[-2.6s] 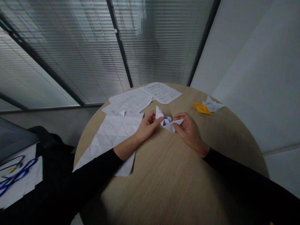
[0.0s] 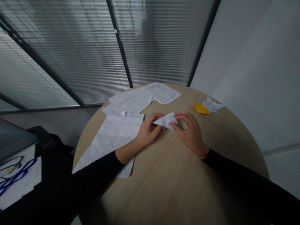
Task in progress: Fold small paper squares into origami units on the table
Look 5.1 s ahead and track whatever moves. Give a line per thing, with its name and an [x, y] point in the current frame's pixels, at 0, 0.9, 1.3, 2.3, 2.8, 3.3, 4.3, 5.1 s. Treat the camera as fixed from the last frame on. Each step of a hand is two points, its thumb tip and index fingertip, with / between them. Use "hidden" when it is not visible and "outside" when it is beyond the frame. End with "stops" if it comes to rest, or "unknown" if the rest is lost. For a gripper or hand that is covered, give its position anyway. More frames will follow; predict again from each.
large white origami paper: [167, 121] [166, 126] [166, 121] [172, 124] [169, 126] [168, 129] [159, 123] [163, 133]
left hand: [162, 125]/[164, 118] [163, 120]/[160, 116] [159, 115]/[155, 113] [167, 129]/[167, 125] [162, 126]/[161, 125] [161, 126]/[158, 124] unknown
right hand: [171, 123]/[174, 121] [170, 139]/[168, 133] [164, 135]/[170, 116] [170, 130]/[167, 129] [172, 130]/[173, 131] [176, 124]/[172, 117] [173, 122]/[171, 122] [171, 126]/[166, 125]

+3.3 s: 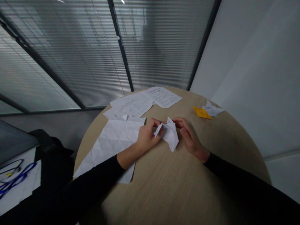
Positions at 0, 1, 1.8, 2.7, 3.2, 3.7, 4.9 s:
large white origami paper: [169, 133] [160, 127] [164, 137] [163, 130] [162, 125] [165, 132] [167, 129]
right hand: [177, 129]/[173, 122] [174, 126]/[172, 126] [172, 130]/[167, 129] [174, 129]/[171, 135] [174, 124]/[173, 132] [172, 139]/[165, 130] [175, 139]/[175, 136]

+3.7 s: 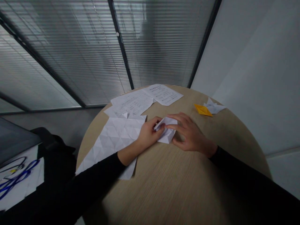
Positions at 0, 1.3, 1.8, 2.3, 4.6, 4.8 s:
large white origami paper: [166, 129] [168, 126] [169, 124] [164, 127] [172, 121] [172, 121]
left hand: [164, 126]/[164, 124] [159, 121]/[159, 119] [164, 119]/[159, 124] [165, 122]/[162, 125] [166, 121]/[161, 126] [164, 121]/[160, 126]
right hand: [173, 136]/[166, 127] [176, 136]/[176, 133] [177, 121]/[177, 116] [168, 133]/[166, 122] [182, 120]/[189, 127] [185, 118]/[194, 126]

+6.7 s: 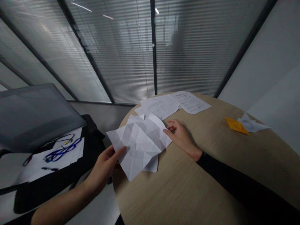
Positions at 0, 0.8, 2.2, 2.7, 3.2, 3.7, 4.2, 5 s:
large white origami paper: [140, 142] [142, 144] [146, 130] stops
yellow origami paper: [236, 126] [236, 126] [233, 121] [205, 129] [197, 130] [197, 134] [197, 132] [197, 131]
right hand: [164, 130]/[167, 123] [145, 124]/[142, 116] [234, 130]/[236, 124] [213, 135]/[211, 135] [195, 135]/[197, 128] [193, 136]/[194, 134] [193, 139]/[192, 133] [193, 136]/[195, 134]

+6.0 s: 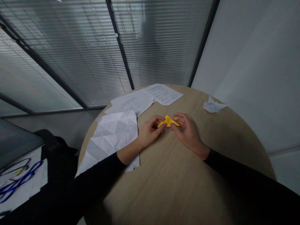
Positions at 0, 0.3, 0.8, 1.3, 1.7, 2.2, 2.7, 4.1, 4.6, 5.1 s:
yellow origami paper: [168, 121] [168, 123] [168, 125] [168, 127] [167, 127] [170, 126] [169, 125] [171, 125] [154, 127] [113, 134]
left hand: [167, 124]/[165, 121] [163, 121]/[164, 120] [167, 126]/[166, 126] [164, 123]/[163, 123] [166, 123]/[163, 123] [169, 133]/[167, 130] [161, 126]/[159, 124] [174, 129]/[169, 124] [147, 125]/[150, 125] [84, 154]/[82, 173]
right hand: [171, 124]/[172, 119] [171, 124]/[172, 122] [172, 125]/[173, 125] [168, 130]/[169, 121] [170, 130]/[168, 127] [171, 129]/[172, 125] [174, 128]/[174, 125] [172, 127]/[169, 122] [166, 119]/[165, 118] [126, 115]/[127, 118]

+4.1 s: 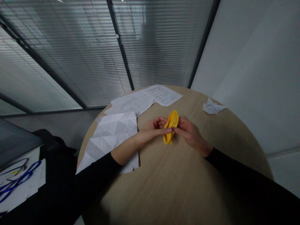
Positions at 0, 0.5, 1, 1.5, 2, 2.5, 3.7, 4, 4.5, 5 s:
yellow origami paper: [171, 127] [154, 128] [113, 135] [107, 151] [112, 145] [108, 145] stops
small white origami boat: [210, 109] [210, 109] [210, 109] [210, 109] [210, 109] [210, 109] [172, 124] [173, 122] [175, 128] [171, 122]
left hand: [173, 131]/[168, 125] [147, 126]/[149, 126] [83, 154]/[81, 173] [119, 159]/[119, 141] [114, 157]/[116, 137] [131, 131]/[133, 121] [174, 128]/[171, 119] [172, 127]/[171, 118] [175, 130]/[172, 134] [171, 124]/[172, 126]
right hand: [171, 128]/[168, 123] [166, 120]/[165, 119] [126, 116]/[127, 119] [115, 138]/[108, 134] [137, 133]/[134, 122] unknown

